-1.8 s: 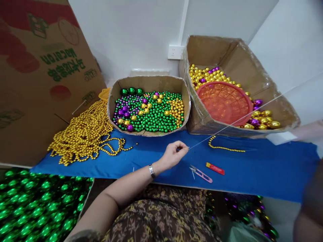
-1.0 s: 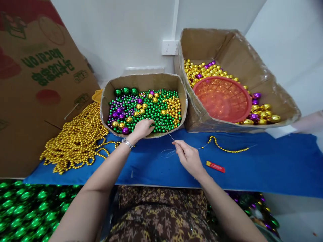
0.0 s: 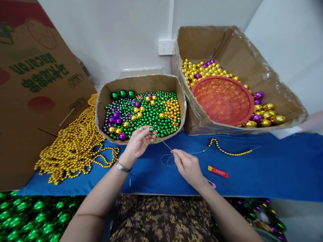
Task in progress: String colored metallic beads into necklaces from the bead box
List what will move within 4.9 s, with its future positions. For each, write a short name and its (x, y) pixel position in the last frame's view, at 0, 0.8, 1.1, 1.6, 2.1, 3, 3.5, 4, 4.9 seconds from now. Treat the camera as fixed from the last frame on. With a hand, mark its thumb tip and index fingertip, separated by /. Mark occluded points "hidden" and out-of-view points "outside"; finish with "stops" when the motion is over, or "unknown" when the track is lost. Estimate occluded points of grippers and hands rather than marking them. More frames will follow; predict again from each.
beading needle with clear thread: (165, 143) (175, 136) (173, 136) (169, 140) (169, 141) (169, 147) (168, 144) (168, 142) (171, 141)
small green bead: (151, 130) (180, 144) (179, 145) (176, 147) (175, 147) (171, 149) (174, 151) (173, 148) (176, 150)
large gold bead: hidden (162, 114) (161, 119) (157, 124) (162, 132) (165, 140) (169, 144) (168, 142) (149, 131)
left hand: (151, 128)/(151, 128) (163, 117)/(165, 112) (160, 115)/(163, 112) (155, 122)/(159, 117) (163, 132)/(163, 124) (168, 143)/(166, 135) (139, 117)/(139, 116) (128, 109)/(128, 110) (126, 112)/(124, 110)
right hand: (175, 154)/(170, 151) (184, 150)/(180, 150) (183, 150)/(179, 149) (181, 152)/(177, 150) (179, 152)/(175, 151) (176, 153)/(172, 152) (177, 154)/(174, 154) (177, 152)/(174, 152) (179, 154)/(177, 154)

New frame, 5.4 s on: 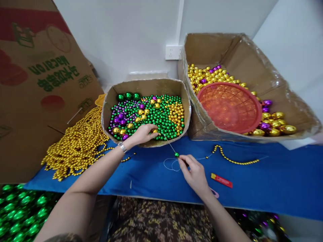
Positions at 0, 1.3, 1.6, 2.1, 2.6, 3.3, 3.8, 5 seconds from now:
beading needle with clear thread: (172, 147) (172, 147) (171, 148) (169, 150) (170, 147) (168, 147) (164, 146) (163, 155)
large gold bead: (155, 132) (157, 131) (163, 138) (162, 141) (173, 151) (169, 149) (167, 150) hidden
left hand: (159, 134)/(159, 131) (157, 127)/(161, 125) (164, 138)/(165, 133) (162, 140)/(164, 135) (157, 130)/(161, 129) (136, 116)/(136, 112) (153, 132)/(154, 131) (153, 141)/(157, 144)
right hand: (180, 159)/(177, 159) (183, 159)/(179, 157) (181, 159)/(178, 158) (180, 161)/(176, 160) (182, 161)/(179, 161) (179, 160)/(176, 160) (177, 162)/(174, 161) (172, 165)/(167, 162)

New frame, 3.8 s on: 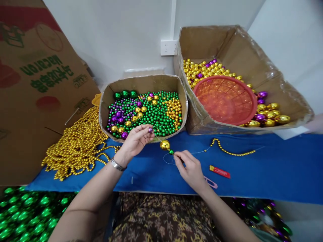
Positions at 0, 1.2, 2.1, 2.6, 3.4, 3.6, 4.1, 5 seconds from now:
beading needle with clear thread: (162, 142) (161, 150) (164, 144) (155, 146) (162, 148) (162, 149) (164, 153) (166, 144)
large gold bead: (165, 145) hidden (169, 156) (169, 158) (169, 160) (169, 160) (170, 162) (173, 162)
small purple bead: (150, 130) hidden (168, 161) (169, 163) (169, 166) (169, 167) (170, 168) (174, 168)
extra-large green bead: (133, 94) (133, 94) (137, 92) (142, 126) (152, 138) (153, 139) (155, 146) (171, 150)
left hand: (150, 128)/(152, 127) (150, 137)/(155, 139) (140, 90)/(137, 90) (138, 122)/(140, 119) (156, 144)/(148, 130) (155, 145)/(148, 133) (159, 156)/(152, 138) (173, 123)/(174, 122)
right hand: (176, 156)/(172, 155) (171, 159)/(166, 157) (171, 153)/(166, 151) (167, 159)/(162, 155) (169, 159)/(164, 155) (171, 160)/(166, 156) (172, 161)/(167, 157) (179, 158)/(175, 158)

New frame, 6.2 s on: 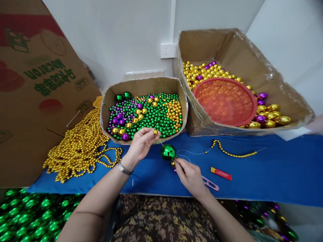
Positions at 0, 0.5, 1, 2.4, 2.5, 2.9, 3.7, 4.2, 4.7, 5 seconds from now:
beading needle with clear thread: (165, 147) (167, 156) (161, 154) (162, 153) (162, 153) (161, 154) (162, 154) (162, 154) (163, 147) (166, 145)
extra-large green bead: (168, 153) (167, 158) (164, 165) (170, 172) (170, 173) (170, 173) (171, 173) (170, 172) (173, 171) (174, 171)
small gold bead: (155, 132) (162, 150) hidden hidden hidden hidden hidden hidden hidden (172, 161)
large purple bead: (125, 137) (125, 137) (125, 137) (151, 144) (150, 145) (150, 145) (151, 147) (152, 146) (169, 154) (172, 153)
left hand: (155, 131)/(152, 131) (162, 149)/(160, 148) (154, 147)/(156, 145) (152, 146)/(154, 137) (153, 148)/(153, 137) (152, 148)/(152, 140) (154, 150)/(154, 140) (153, 148)/(154, 139) (157, 134)/(161, 130) (162, 131)/(165, 132)
right hand: (176, 163)/(172, 162) (173, 165)/(171, 164) (167, 161)/(163, 159) (170, 163)/(166, 161) (171, 163)/(166, 161) (170, 164)/(166, 161) (171, 163)/(167, 162) (172, 163)/(167, 162) (175, 161)/(170, 159) (178, 160)/(173, 159)

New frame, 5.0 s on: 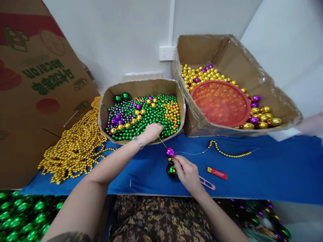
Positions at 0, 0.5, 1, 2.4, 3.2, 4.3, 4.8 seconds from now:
beading needle with clear thread: (164, 145) (163, 144) (165, 146) (161, 147) (161, 150) (195, 135) (171, 147)
extra-large green bead: (172, 170) (173, 170) (173, 171) (172, 170) (172, 171) (205, 164) hidden
large purple bead: (170, 153) (169, 152) (169, 153) (166, 152) (165, 155) (205, 148) (176, 156)
small green bead: hidden (155, 131) (164, 144) (160, 147) (159, 148) (197, 138) (172, 149)
large gold bead: (134, 121) (134, 121) (134, 121) (153, 139) (153, 141) hidden hidden
left hand: (160, 131)/(163, 132) (154, 131)/(156, 128) (155, 135)/(156, 128) (151, 138)/(154, 132) (153, 142)/(156, 134) (193, 197)/(199, 190) (131, 128)/(132, 124)
right hand: (176, 160)/(171, 158) (175, 160)/(171, 158) (175, 160)/(170, 158) (172, 159)/(169, 157) (172, 161)/(169, 160) (208, 160)/(205, 160) (180, 163)/(178, 162)

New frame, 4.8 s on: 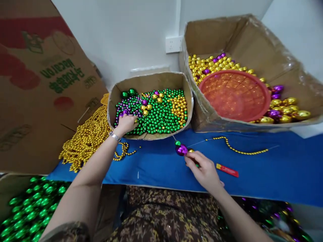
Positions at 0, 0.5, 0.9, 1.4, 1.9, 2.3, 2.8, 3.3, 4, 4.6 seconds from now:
beading needle with clear thread: (177, 142) (166, 143) (166, 144) (166, 146) (168, 148) (169, 150) (174, 143) (171, 143) (172, 143) (167, 143)
large purple bead: (182, 150) (172, 151) (173, 152) (172, 151) (173, 152) (173, 155) (179, 150) (177, 151) (177, 151) (172, 150)
small green bead: (178, 143) (167, 144) (168, 146) (165, 145) (167, 146) (169, 149) (175, 144) (172, 144) (173, 144) (168, 144)
large gold bead: (135, 121) (151, 130) (151, 132) (153, 137) (159, 141) (163, 143) (170, 137) (167, 137) (168, 138) (161, 137)
left hand: (137, 123)/(138, 120) (150, 129)/(153, 123) (151, 133)/(154, 125) (157, 141)/(157, 129) (161, 142)/(161, 134) (164, 148)/(163, 138) (150, 125)/(151, 125) (151, 126)/(153, 125) (138, 114)/(139, 113) (149, 119)/(150, 117)
right hand: (186, 158)/(183, 157) (180, 159)/(177, 157) (182, 160)/(178, 158) (182, 158)/(177, 156) (182, 158)/(178, 158) (177, 160)/(175, 160) (181, 156)/(180, 157) (181, 157)/(180, 157) (180, 156)/(179, 157) (178, 156)/(176, 158)

